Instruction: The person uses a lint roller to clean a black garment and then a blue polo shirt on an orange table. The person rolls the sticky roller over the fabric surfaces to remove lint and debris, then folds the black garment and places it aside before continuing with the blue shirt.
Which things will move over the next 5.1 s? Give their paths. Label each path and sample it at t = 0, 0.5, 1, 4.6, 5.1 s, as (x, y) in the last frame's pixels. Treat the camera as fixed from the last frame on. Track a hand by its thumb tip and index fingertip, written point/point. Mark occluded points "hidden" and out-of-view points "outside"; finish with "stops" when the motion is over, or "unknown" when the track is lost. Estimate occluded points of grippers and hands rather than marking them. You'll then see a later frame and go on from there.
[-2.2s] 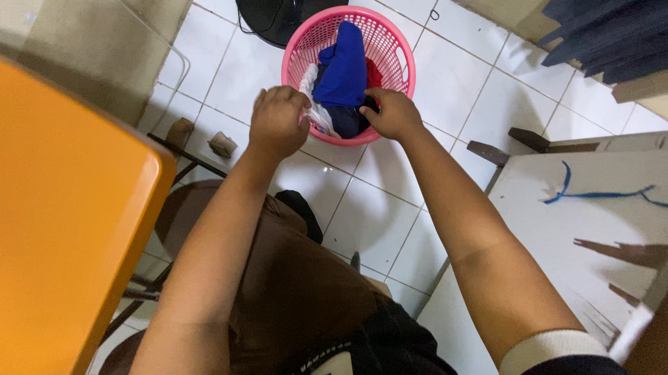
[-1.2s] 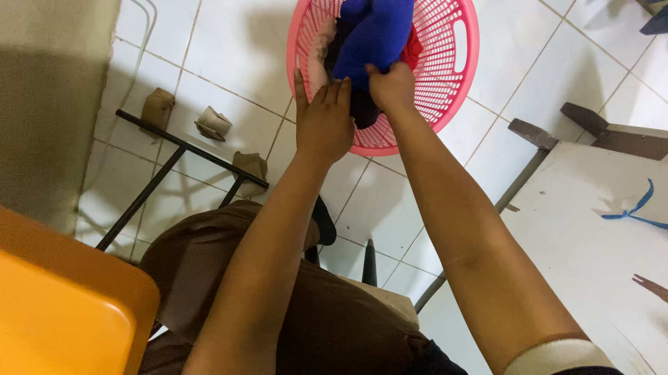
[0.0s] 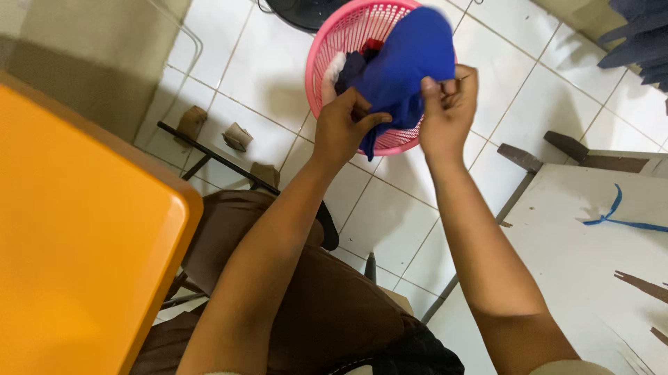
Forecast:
blue polo shirt: (405, 68) (379, 73) (412, 158) outside outside
left hand: (389, 117)/(367, 112) (306, 73)/(299, 70) (408, 178)/(370, 120) unknown
right hand: (425, 74)/(439, 74) (453, 37)/(458, 45) (417, 58)/(434, 53) unknown

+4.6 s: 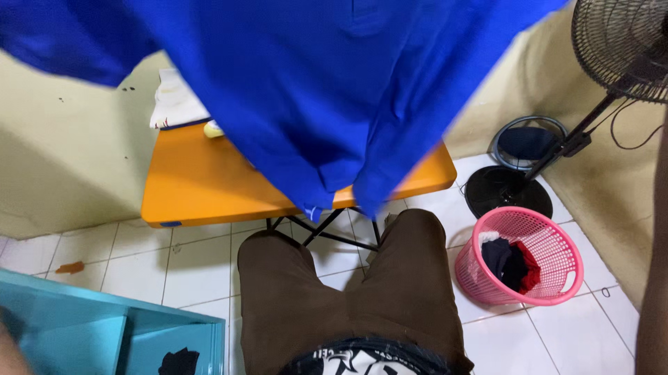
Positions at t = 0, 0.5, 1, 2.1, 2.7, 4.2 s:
blue polo shirt: (313, 83) (336, 156) (346, 136) (338, 160) (339, 153) (339, 145)
yellow lint roller: (214, 129) (214, 129) (214, 129) (214, 129) (214, 129) (293, 140)
left hand: (196, 35)/(174, 31) (195, 13)/(192, 26) (241, 35)/(238, 48) (320, 103)/(312, 96) (260, 129)/(254, 108) (297, 168)/(299, 140)

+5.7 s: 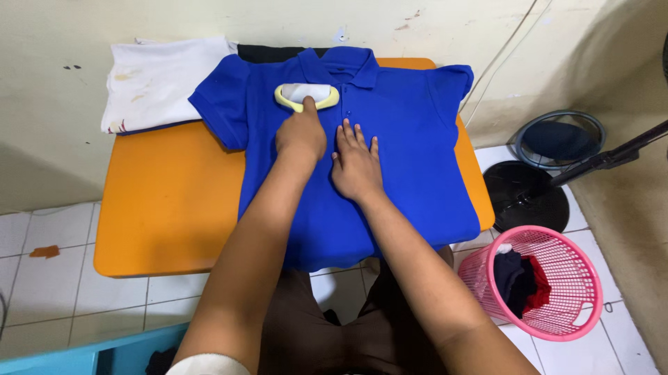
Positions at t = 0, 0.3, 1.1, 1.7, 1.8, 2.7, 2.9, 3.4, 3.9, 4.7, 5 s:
yellow lint roller: (307, 100) (302, 156) (297, 187) (295, 174) (292, 196) (309, 133) (305, 148) (289, 242) (311, 137) (304, 214) (325, 143)
left hand: (313, 125)/(305, 106) (309, 187)/(305, 167) (297, 220)/(295, 194) (297, 209)/(296, 183) (290, 237)/(291, 202) (313, 160)/(309, 132) (308, 178)/(306, 153) (290, 287)/(286, 253) (315, 167)/(312, 142) (299, 254)/(300, 226) (328, 173)/(325, 148)
right hand: (337, 156)/(341, 127) (341, 157)/(340, 128) (340, 153)/(329, 134) (345, 143)/(344, 117) (344, 142)/(342, 120) (353, 129)/(353, 119) (352, 131)/(353, 119) (340, 141)/(342, 118) (377, 140)/(367, 122) stops

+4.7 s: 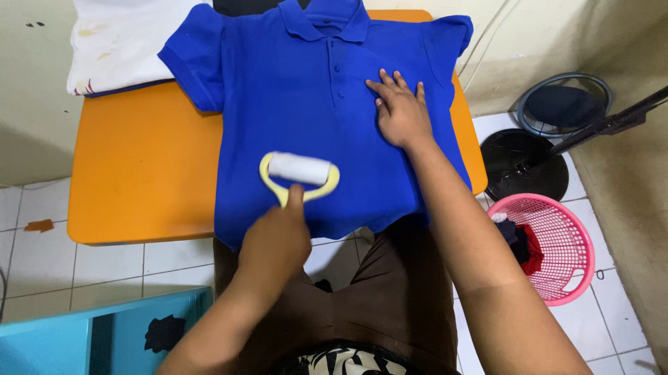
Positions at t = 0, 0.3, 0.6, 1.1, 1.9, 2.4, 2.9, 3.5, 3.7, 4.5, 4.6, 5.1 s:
yellow lint roller: (299, 178) (320, 103) (327, 87) (329, 150) (339, 89) (319, 193) (344, 122) (348, 135) (333, 188) (367, 100) (370, 91) (371, 133)
left hand: (294, 221)/(294, 192) (324, 138)/(321, 110) (337, 119)/(329, 95) (339, 195)/(331, 165) (347, 129)/(342, 99) (315, 242)/(313, 211) (344, 166)/(344, 138) (347, 176)/(346, 141) (332, 235)/(329, 202) (371, 131)/(368, 107) (375, 123)/(370, 100) (370, 177)/(369, 146)
right hand: (379, 103)/(368, 83) (379, 103)/(369, 82) (365, 106)/(370, 80) (369, 105)/(370, 80) (378, 101)/(373, 82) (383, 99)/(372, 80) (397, 97)/(382, 79) (402, 93)/(397, 71) (399, 96)/(395, 71) (438, 92)/(427, 72) (448, 84)/(438, 64) (446, 85)/(435, 68)

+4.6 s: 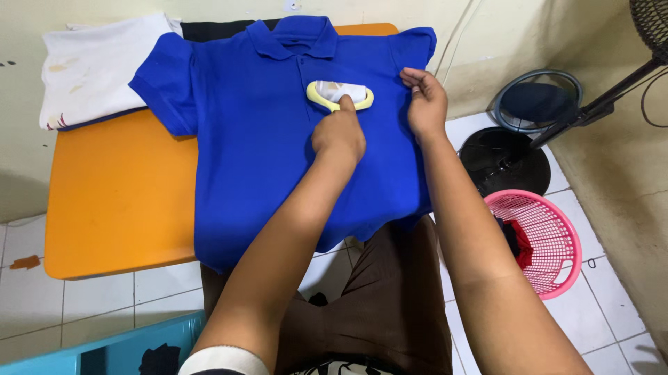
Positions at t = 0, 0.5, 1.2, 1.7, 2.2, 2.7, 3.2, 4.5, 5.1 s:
yellow lint roller: (339, 98) (342, 139) (347, 152) (368, 83) (355, 145) (295, 167) (245, 165) (245, 176) (235, 108)
left hand: (346, 129)/(341, 107) (345, 182)/(342, 152) (342, 195)/(342, 162) (370, 120)/(367, 96) (349, 188)/(353, 159) (291, 216)/(284, 179) (258, 200)/(248, 179) (254, 214)/(246, 189) (247, 140)/(232, 115)
right hand: (415, 86)/(403, 68) (414, 87)/(401, 72) (413, 87)/(414, 58) (416, 77)/(414, 60) (432, 65)/(406, 63) (371, 87)/(381, 81) (285, 118)/(279, 86) stops

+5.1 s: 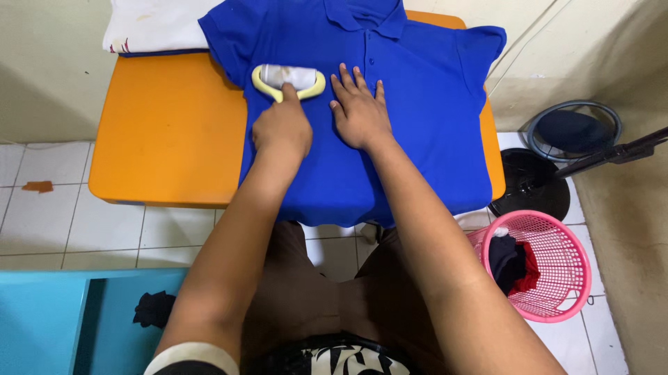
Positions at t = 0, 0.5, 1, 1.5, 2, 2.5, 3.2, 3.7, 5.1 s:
yellow lint roller: (288, 84) (270, 181) (280, 98) (272, 148) (271, 136) (284, 91) (275, 154) (284, 102) (274, 165)
left hand: (293, 118)/(283, 91) (273, 220)/(264, 199) (285, 134)/(275, 105) (274, 190)/(268, 162) (281, 179)/(277, 146) (285, 130)/(285, 102) (274, 195)/(276, 166) (286, 141)/(284, 114) (270, 210)/(271, 177)
right hand: (334, 103)/(334, 74) (334, 102)/(334, 74) (334, 104)/(335, 75) (319, 111)/(337, 73) (311, 144)/(340, 71) (312, 149)/(341, 72) (332, 104)/(341, 71) stops

